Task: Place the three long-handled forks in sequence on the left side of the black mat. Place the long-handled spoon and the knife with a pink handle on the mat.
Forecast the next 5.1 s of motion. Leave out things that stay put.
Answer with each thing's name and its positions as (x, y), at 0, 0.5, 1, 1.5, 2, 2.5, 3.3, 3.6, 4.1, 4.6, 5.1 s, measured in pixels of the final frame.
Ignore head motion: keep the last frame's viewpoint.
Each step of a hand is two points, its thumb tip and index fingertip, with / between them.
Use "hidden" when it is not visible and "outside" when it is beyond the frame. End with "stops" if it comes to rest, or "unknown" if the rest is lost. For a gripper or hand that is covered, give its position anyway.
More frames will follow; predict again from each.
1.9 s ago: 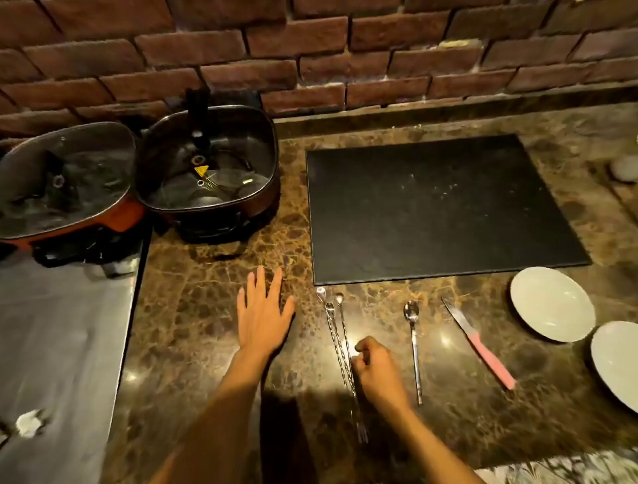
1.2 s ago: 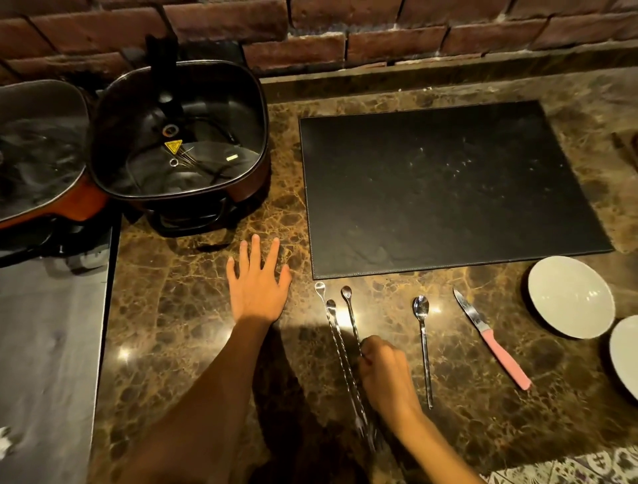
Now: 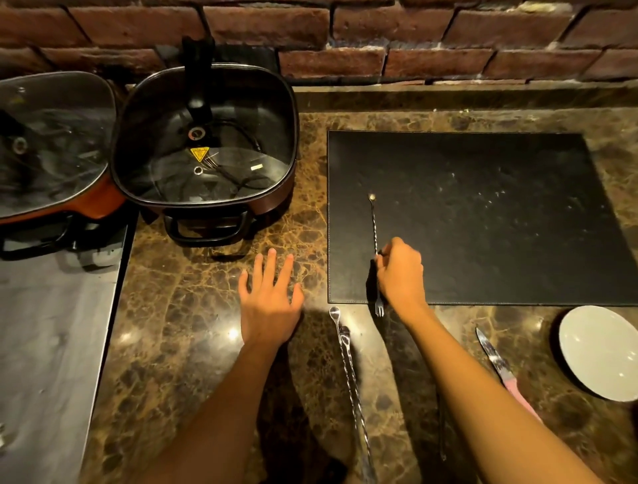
long twisted metal fork: (358, 399) (357, 396) (365, 392) (364, 277) (361, 256) stops
long twisted metal fork: (349, 384) (349, 384) (349, 384) (349, 384) (349, 384) (346, 377) (341, 265) (339, 250) stops
long-handled metal spoon: (442, 419) (442, 419) (442, 419) (442, 419) (442, 419) (442, 419) (442, 419) (442, 419) (442, 419) (463, 386) (473, 338)
left hand: (291, 284)/(283, 257) (294, 284)/(284, 256) (293, 284)/(284, 256) (291, 285)/(284, 257) (291, 283)/(283, 258) (291, 285)/(283, 257) (291, 285)/(284, 257) (292, 285)/(283, 256) (292, 284)/(284, 258) (411, 363)/(425, 329) (417, 374)/(434, 338)
right hand: (381, 256)/(387, 257) (366, 400)/(361, 395) (375, 401)/(372, 412) (366, 269)/(367, 271) (367, 244)/(368, 249) (356, 387)/(343, 372) (345, 261)/(346, 261) (344, 244)/(343, 247) (414, 296)/(411, 297) (451, 381)/(451, 375) (466, 326)/(461, 329)

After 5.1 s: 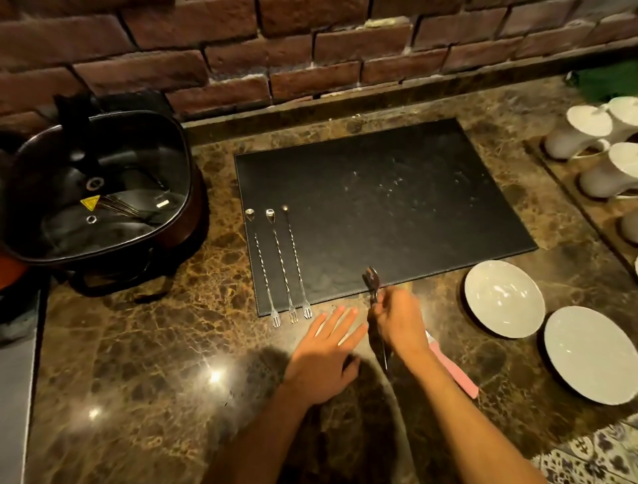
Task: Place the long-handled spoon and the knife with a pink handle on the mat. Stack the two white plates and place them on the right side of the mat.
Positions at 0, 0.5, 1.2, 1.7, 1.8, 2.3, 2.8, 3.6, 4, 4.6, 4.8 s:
long-handled metal spoon: (379, 314) (334, 248) (339, 250) stops
knife with pink handle: (441, 355) (438, 352) (435, 346) (434, 318) (425, 282) (381, 238) stops
small white plate: (504, 298) (504, 298) (504, 298) (504, 298) (504, 298) (504, 298) (504, 298) (504, 298) (504, 298) (507, 280) (487, 236)
small white plate: (591, 354) (591, 354) (591, 354) (591, 354) (591, 354) (591, 354) (591, 354) (561, 313) (507, 296) (505, 276) (487, 231)
left hand: (354, 362)/(364, 325) (355, 356)/(358, 328) (368, 353)/(371, 321) (402, 343)/(400, 308) (405, 341)/(406, 304) (410, 332)/(403, 314) (394, 330)/(387, 308) (529, 320)/(534, 318) (483, 307)/(501, 306) (503, 267)/(497, 283) (459, 244)/(465, 247)
right hand: (384, 306)/(379, 310) (333, 245)/(334, 243) (447, 342)/(455, 350) (438, 342)/(443, 345) (427, 304)/(433, 307) (379, 247)/(387, 240) (500, 279)/(494, 274) (602, 308)/(599, 309) (534, 286)/(526, 283) (528, 270)/(522, 273) (513, 228)/(522, 234)

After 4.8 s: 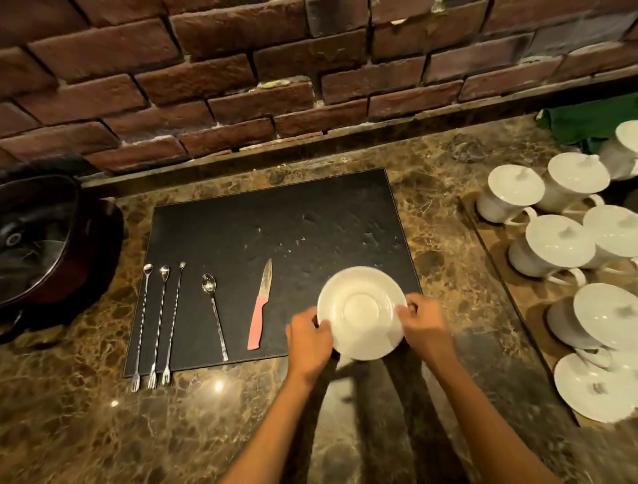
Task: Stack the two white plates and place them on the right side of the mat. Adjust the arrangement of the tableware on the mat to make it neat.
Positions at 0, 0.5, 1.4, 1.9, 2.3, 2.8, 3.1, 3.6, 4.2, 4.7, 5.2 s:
long twisted metal fork: (158, 325) (158, 325) (158, 325) (158, 325) (158, 325) (158, 325) (158, 325) (158, 325) (159, 323) (151, 311) (152, 311)
long twisted metal fork: (142, 326) (142, 326) (142, 326) (142, 326) (139, 325) (143, 316) (142, 312) stops
small white plate: (362, 317) (345, 280) hidden hidden hidden hidden hidden hidden hidden hidden hidden
small white plate: (362, 312) (345, 276) stops
left hand: (323, 326)/(332, 330) (309, 287)/(318, 287) (89, 404)/(79, 384) (123, 318)/(128, 293) (121, 317)/(128, 290) (129, 317)/(128, 293) stops
right hand: (401, 309)/(403, 319) (379, 271)/(376, 275) (240, 390)/(230, 396) (146, 369)/(125, 375) (132, 318)/(133, 321) (139, 302)/(140, 307) (137, 294)/(141, 299) (137, 294)/(142, 299) (158, 315)/(162, 314) (147, 295)/(154, 298) (148, 294)/(156, 296)

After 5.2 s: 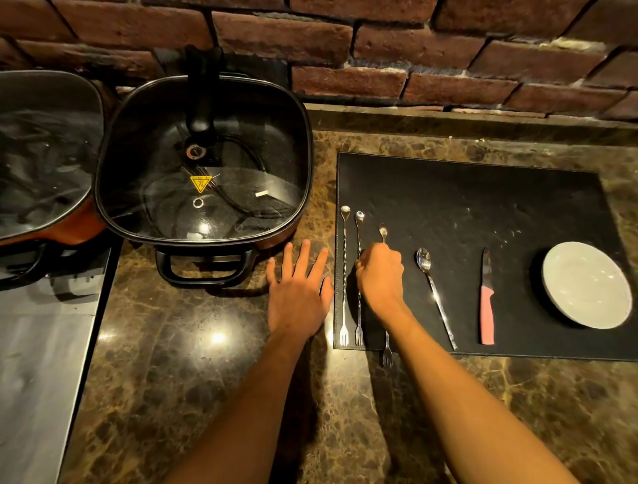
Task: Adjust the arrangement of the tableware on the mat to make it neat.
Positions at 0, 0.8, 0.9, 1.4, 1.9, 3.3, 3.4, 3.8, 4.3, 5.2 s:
long twisted metal fork: (387, 337) (383, 288) (381, 282) (381, 276) stops
long-handled metal spoon: (437, 298) (437, 298) (437, 298) (437, 298) (437, 298) (437, 298) (437, 298) (437, 298) (434, 296) (420, 281)
left hand: (326, 278)/(321, 249) (324, 279)/(320, 249) (325, 279)/(320, 249) (325, 278)/(320, 249) (324, 278)/(320, 249) (324, 278)/(319, 251) (322, 279)/(318, 253) (346, 288)/(334, 260) (453, 426)/(455, 382) (458, 429)/(454, 394)
right hand: (366, 259)/(367, 262) (394, 287)/(390, 287) (392, 282)/(387, 285) (386, 275)/(381, 277) (384, 270)/(383, 271) (378, 270)/(381, 272) (383, 272)/(385, 278) (460, 302)/(451, 302) (440, 301)/(443, 301) (426, 282)/(425, 283)

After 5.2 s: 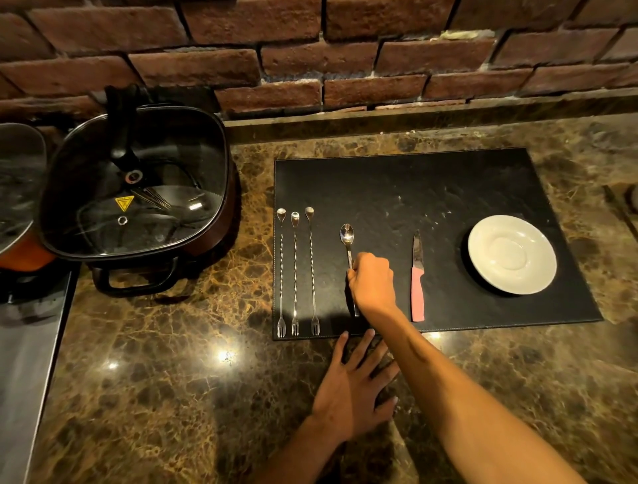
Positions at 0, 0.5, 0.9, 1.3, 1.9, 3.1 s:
knife with pink handle: (417, 275) (417, 275) (417, 275) (401, 269) stops
small white plate: (511, 254) (511, 254) (511, 254) (511, 254) (511, 254) (493, 248)
left hand: (394, 404)/(390, 372) (393, 404)/(394, 364) (430, 414)/(427, 370) (431, 414)/(429, 375) (438, 404)/(434, 364) (492, 258)/(471, 235)
right hand: (355, 269)/(357, 270) (367, 261)/(370, 268) (410, 284)/(423, 284) (398, 277)/(406, 276) (419, 274)/(427, 283) (526, 254)/(522, 237)

